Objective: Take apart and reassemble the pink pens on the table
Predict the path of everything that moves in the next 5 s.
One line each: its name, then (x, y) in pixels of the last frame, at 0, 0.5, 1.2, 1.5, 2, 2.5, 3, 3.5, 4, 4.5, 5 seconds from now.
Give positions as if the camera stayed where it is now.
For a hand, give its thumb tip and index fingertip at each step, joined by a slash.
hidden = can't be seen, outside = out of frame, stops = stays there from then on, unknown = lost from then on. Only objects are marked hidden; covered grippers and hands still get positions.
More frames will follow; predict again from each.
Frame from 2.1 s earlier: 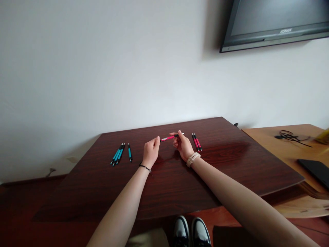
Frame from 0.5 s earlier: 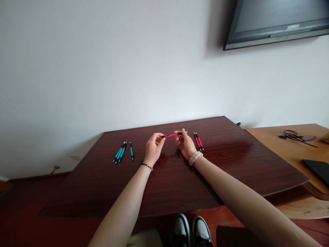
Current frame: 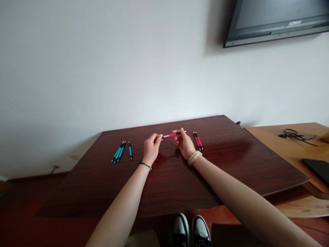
pink pen barrel: (169, 136) (165, 136) (163, 137) (158, 133) (152, 138) (161, 137) (165, 138) stops
white ink refill: hidden (175, 134) (176, 136) (175, 137) (175, 138) (184, 143) hidden hidden hidden hidden hidden
left hand: (162, 136)/(162, 141) (156, 134)/(157, 143) (153, 133)/(155, 142) (149, 132)/(151, 140) (152, 131)/(151, 141) (156, 132)/(157, 140) (156, 133)/(158, 141) (155, 134)/(156, 142) (154, 134)/(156, 142) (156, 134)/(157, 137) (158, 135)/(158, 137)
right hand: (182, 128)/(175, 133) (183, 128)/(176, 132) (186, 126)/(181, 134) (185, 126)/(181, 134) (184, 126)/(181, 135) (186, 124)/(185, 136) (175, 131)/(177, 138) (171, 135)/(171, 139) (171, 136)/(170, 136) (170, 137)/(171, 138) (167, 143)/(167, 140)

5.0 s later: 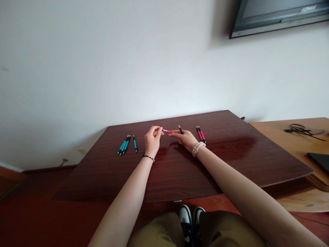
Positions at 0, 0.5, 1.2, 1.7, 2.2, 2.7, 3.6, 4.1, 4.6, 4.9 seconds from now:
pink pen barrel: (167, 132) (167, 132) (166, 129) (171, 133) (171, 137) (171, 138) (167, 139) stops
left hand: (161, 129)/(161, 130) (161, 128)/(161, 130) (158, 127)/(159, 128) (170, 137)/(170, 134) (172, 141)/(175, 133) (172, 144)/(172, 142) (160, 130)/(160, 129) (171, 141)/(171, 138) (170, 140)/(169, 138) (165, 133)/(167, 130)
right hand: (170, 136)/(170, 134) (171, 135)/(171, 133) (176, 130)/(178, 131) (175, 128)/(176, 131) (174, 130)/(175, 132) (174, 129)/(175, 131) (174, 130)/(174, 133) (176, 127)/(176, 129) (175, 128)/(176, 130) (174, 130)/(174, 133)

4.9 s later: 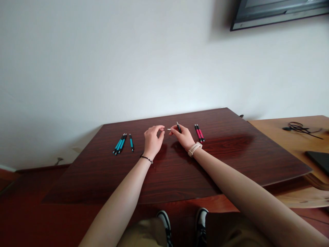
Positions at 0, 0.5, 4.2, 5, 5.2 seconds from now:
left hand: (163, 132)/(164, 128) (158, 138)/(166, 133) (168, 138)/(171, 139) (164, 131)/(165, 128) (166, 132)/(167, 130)

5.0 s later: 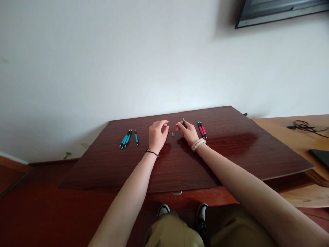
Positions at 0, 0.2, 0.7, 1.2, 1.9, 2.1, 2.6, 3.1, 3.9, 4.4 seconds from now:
black pen grip with silver tip: (185, 124) (183, 125) (182, 127) (184, 128) (183, 129) (183, 129) (191, 126) (202, 124) (188, 133) (202, 126)
small white pen cam: (177, 124) (174, 127) (174, 127) (174, 128) (176, 131) (177, 132) stops
left hand: (167, 127)/(169, 124) (169, 128)/(171, 126) (172, 128)/(172, 129) (172, 130)/(173, 130) (168, 128)/(170, 129) (168, 128)/(170, 129) (164, 128)/(166, 128) (189, 144)/(188, 151) (184, 143)/(185, 146) (182, 145)/(180, 151)
right hand: (178, 123)/(178, 127) (176, 124)/(176, 130) (175, 126)/(175, 134) (175, 130)/(175, 132) (178, 134)/(179, 134) (178, 134)/(179, 134) (185, 123)/(182, 129) (201, 119)/(189, 126) (190, 121)/(183, 131) (202, 122)/(200, 124)

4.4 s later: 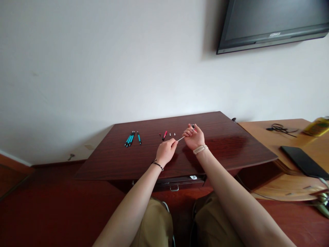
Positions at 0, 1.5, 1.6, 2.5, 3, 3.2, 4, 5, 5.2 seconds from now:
white ink refill: (180, 139) (182, 137) (181, 137) (175, 136) (177, 135) stops
left hand: (177, 142)/(176, 147) (177, 145)/(176, 150) (177, 145)/(176, 150) (177, 144)/(178, 146) (180, 147)/(179, 143) (181, 146)/(179, 143) (181, 135)/(187, 138) (173, 133)/(172, 143) (170, 132)/(170, 143)
right hand: (194, 124)/(192, 125) (182, 132)/(185, 135) (182, 132)/(185, 136) (181, 132)/(183, 135) (184, 131)/(187, 135) (186, 131)/(190, 134) (189, 123)/(190, 128) (183, 124)/(185, 129) (178, 129)/(181, 133)

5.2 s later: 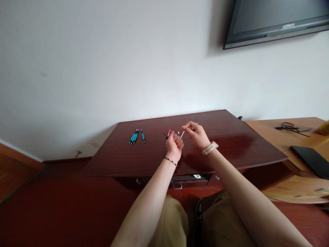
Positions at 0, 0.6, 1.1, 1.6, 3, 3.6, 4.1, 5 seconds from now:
left hand: (174, 130)/(174, 141) (165, 132)/(174, 130) (165, 132)/(175, 130) (161, 133)/(169, 133) (166, 133)/(171, 132) (166, 133)/(171, 133) (171, 135)/(173, 135) (177, 142)/(176, 145)
right hand: (182, 127)/(185, 131) (175, 141)/(177, 139) (178, 141)/(179, 141) (192, 132)/(193, 133) (192, 130)/(189, 132) (191, 131)/(189, 132) (189, 131)/(189, 125) (180, 144)/(180, 149)

